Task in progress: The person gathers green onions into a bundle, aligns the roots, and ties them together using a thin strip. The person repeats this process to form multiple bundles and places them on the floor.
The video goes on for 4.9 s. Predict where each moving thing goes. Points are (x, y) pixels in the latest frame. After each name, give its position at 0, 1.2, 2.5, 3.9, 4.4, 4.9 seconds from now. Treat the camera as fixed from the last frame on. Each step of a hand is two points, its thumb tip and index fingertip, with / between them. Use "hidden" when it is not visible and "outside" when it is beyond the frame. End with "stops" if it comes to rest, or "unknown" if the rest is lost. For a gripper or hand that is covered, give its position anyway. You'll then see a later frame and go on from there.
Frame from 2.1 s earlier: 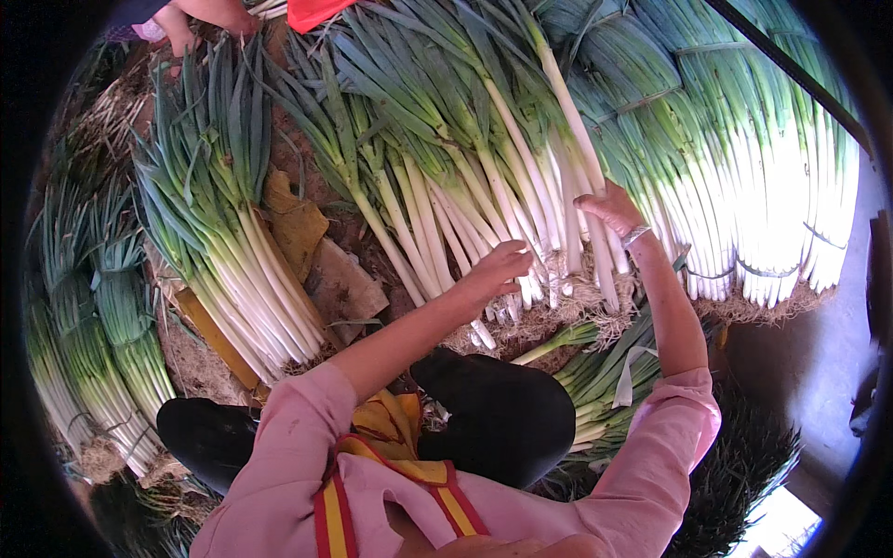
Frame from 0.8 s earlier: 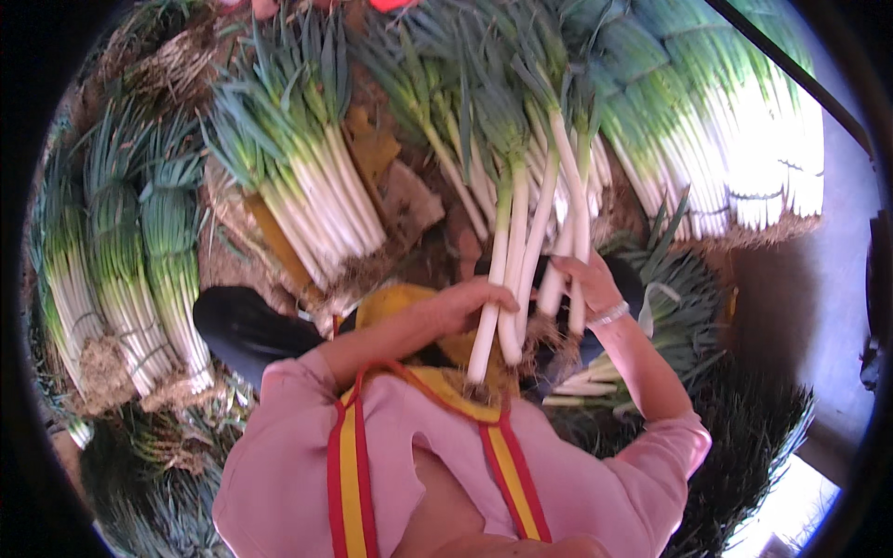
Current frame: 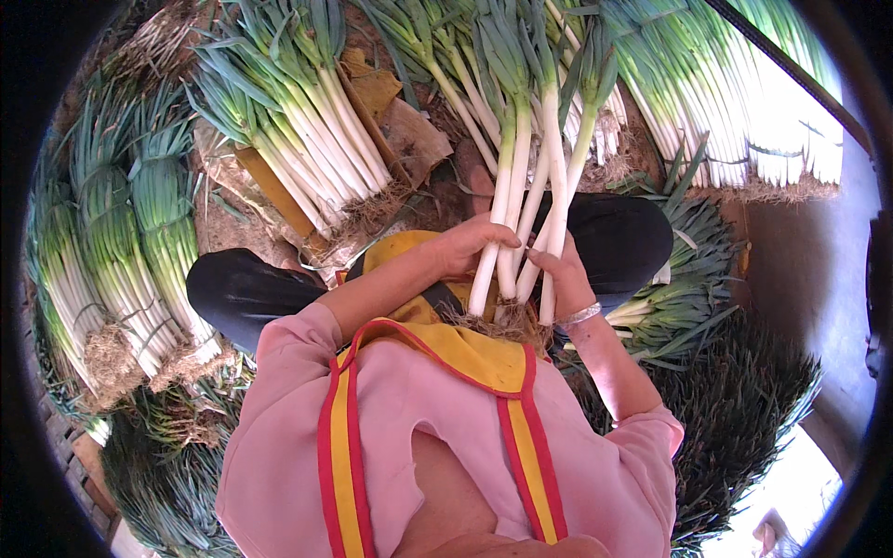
bunch of green onions: (537, 146) (521, 141) outside (272, 123) (272, 118) hidden
single green onion: hidden hidden hidden (276, 47) (257, 11) (214, 123)
left hand: (515, 242)/(531, 230) (506, 264)/(516, 223) (259, 214)/(243, 129) (316, 188)/(299, 170) (342, 159)/(295, 159) (298, 176)/(295, 168)
right hand: (535, 254)/(546, 222) (523, 185)/(525, 174) outside (286, 46)/(285, 46) (272, 9)/(275, 6) (227, 138)/(225, 110)

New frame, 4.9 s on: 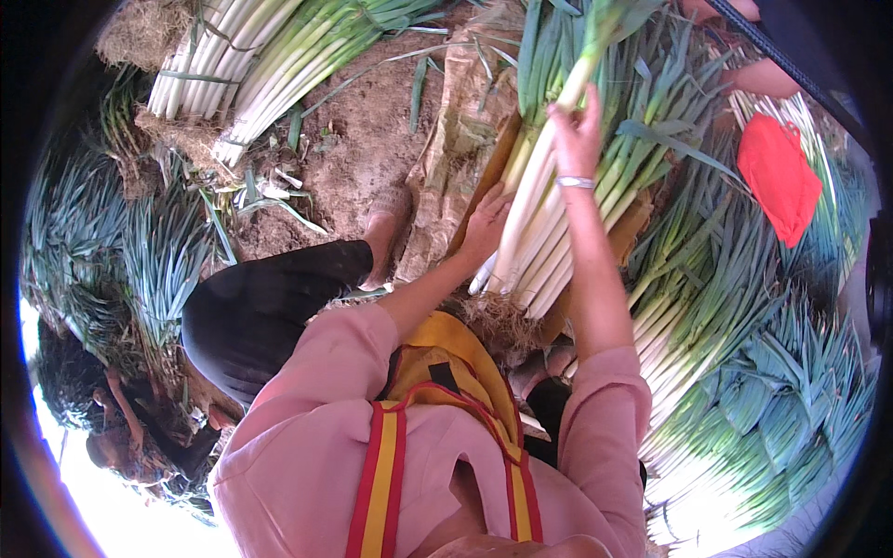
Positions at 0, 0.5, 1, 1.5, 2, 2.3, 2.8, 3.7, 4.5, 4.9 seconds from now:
single green onion: (573, 88) (560, 100) (709, 173) (757, 208) (629, 207) (634, 201) (636, 197) (638, 206) stops
left hand: (510, 204)/(514, 189) (537, 218)/(528, 186) (610, 185)/(626, 182) (653, 118)/(647, 85) (583, 207)/(602, 185) (520, 266)/(539, 233) (501, 252)/(537, 229) (501, 247)/(490, 227) (499, 238)/(502, 207) (485, 234)/(492, 208)
right hand: (549, 106)/(581, 86) (549, 128)/(566, 100) (676, 201)/(708, 187) (728, 229)/(756, 217) (601, 224)/(629, 212) (611, 217)/(635, 212) (609, 213)/(629, 213) (512, 253)/(540, 229) (505, 255)/(515, 251) (486, 267)/(496, 265)

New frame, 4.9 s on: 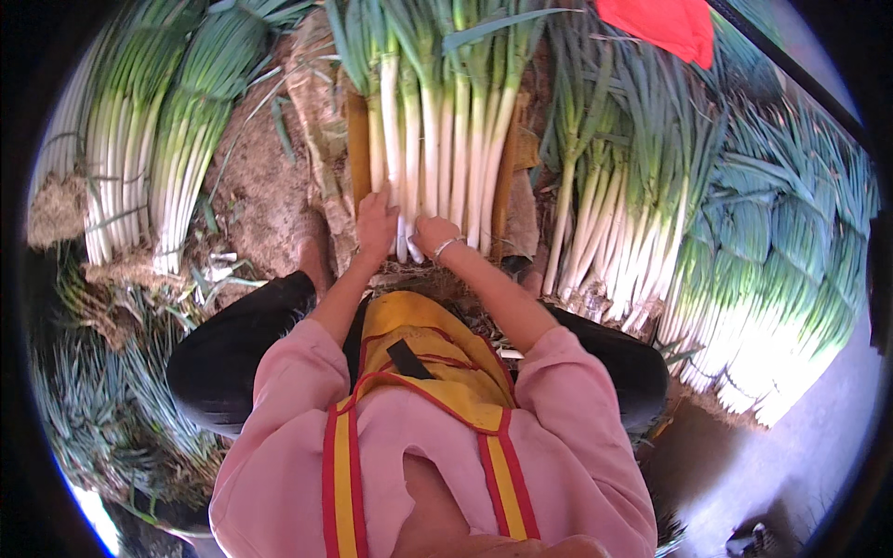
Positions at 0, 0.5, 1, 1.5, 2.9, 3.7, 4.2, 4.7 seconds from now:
bunch of green onions: hidden hidden (661, 222) (673, 222) (680, 238) (635, 252) (628, 275) (657, 332)
left hand: (392, 209)/(386, 183) (553, 243)/(552, 230) (571, 244)/(567, 238) (638, 281)/(628, 282) (676, 296)/(661, 308) (602, 329)/(590, 342) (587, 411)/(575, 399) (543, 486)/(590, 392)
right hand: (409, 236)/(420, 229) (642, 236)/(639, 230) (632, 279)/(654, 281) (648, 280)/(644, 280) (624, 327)/(655, 305) (598, 307)/(581, 308) (643, 283)/(623, 237) (702, 340)/(703, 272)

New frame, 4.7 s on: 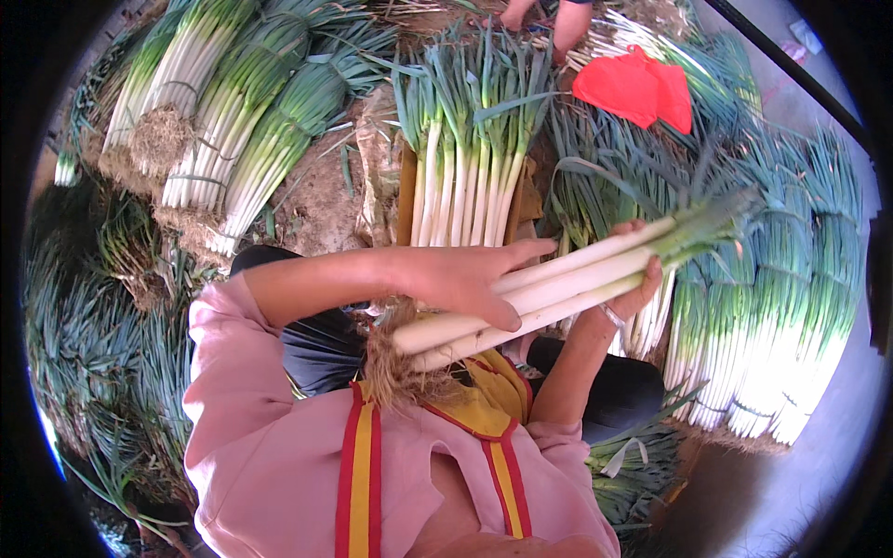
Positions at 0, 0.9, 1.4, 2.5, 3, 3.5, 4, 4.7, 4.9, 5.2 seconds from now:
bunch of green onions: (614, 258) (479, 166) (485, 172) (490, 163) (490, 163) (490, 163) hidden hidden hidden hidden
bunch of green onions: hidden hidden hidden hidden (605, 290) (622, 248) (547, 225) (539, 263) (541, 258) (539, 252)
left hand: (527, 337)/(557, 270) (494, 243)/(497, 244) (475, 234)/(466, 234) (476, 220)/(473, 187) (512, 237)/(512, 205) (594, 280)/(588, 285) (544, 266)/(546, 277) (521, 329)/(523, 330) (528, 325)/(531, 330) (539, 339)/(539, 328)
right hand: (655, 261)/(647, 222) (465, 199)/(495, 176) (478, 204)/(503, 180) (480, 216)/(488, 192) (587, 328)/(621, 313) (615, 269)/(622, 271) (585, 244)/(585, 242) (544, 269)/(546, 267) (547, 269)/(548, 270) (548, 263)/(534, 264)

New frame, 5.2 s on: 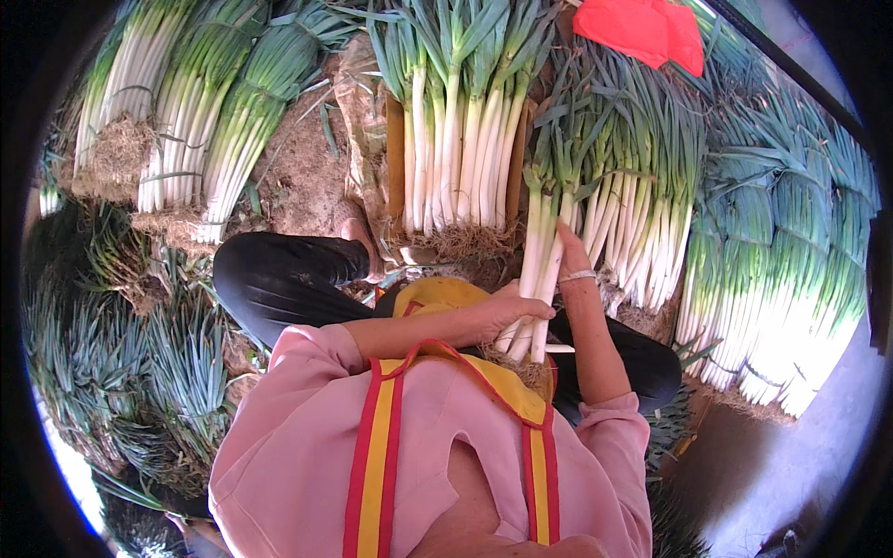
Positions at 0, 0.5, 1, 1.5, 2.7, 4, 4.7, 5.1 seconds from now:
bunch of green onions: (548, 209) (605, 161) (700, 225) (502, 110) (498, 112) hidden hidden hidden
single green onion: hidden hidden hidden (574, 167) (577, 163) (526, 102) (516, 102) (516, 115)
left hand: (552, 312)/(551, 296) (545, 322)/(551, 275) (580, 261)/(611, 204) (508, 203)/(489, 181) (510, 106)/(511, 100) (508, 103)/(507, 92) (501, 115)/(501, 110) (503, 133)/(506, 126)
right hand: (558, 217)/(542, 218) (619, 172)/(603, 150) (731, 218)/(753, 236) (496, 131)/(525, 113) (563, 190)/(581, 177) (512, 127)/(527, 114) stops

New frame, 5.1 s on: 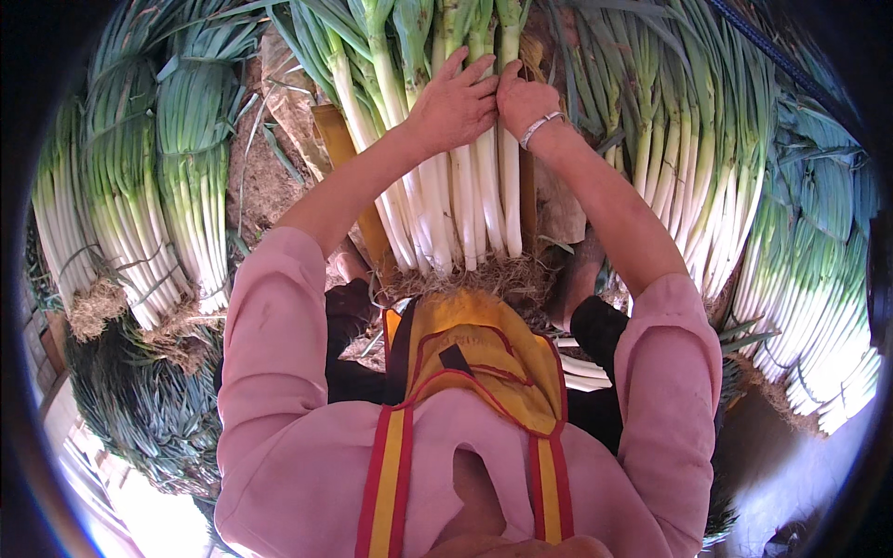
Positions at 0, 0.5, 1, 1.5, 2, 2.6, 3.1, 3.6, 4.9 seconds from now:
single green onion: hidden hidden (647, 147) (656, 147) hidden (527, 90) (518, 84) (514, 89) (502, 83)
left hand: (495, 111)/(497, 97) (499, 117)/(501, 94) (503, 113)/(512, 86) (514, 164)/(517, 142) (507, 230)/(521, 205) (502, 293)/(509, 276) (509, 266)/(521, 253) (507, 271)/(520, 260) (631, 247)/(625, 229)
right hand: (507, 96)/(518, 62) (516, 145)/(508, 119) (568, 179)/(559, 162) (641, 194)/(657, 179) unknown

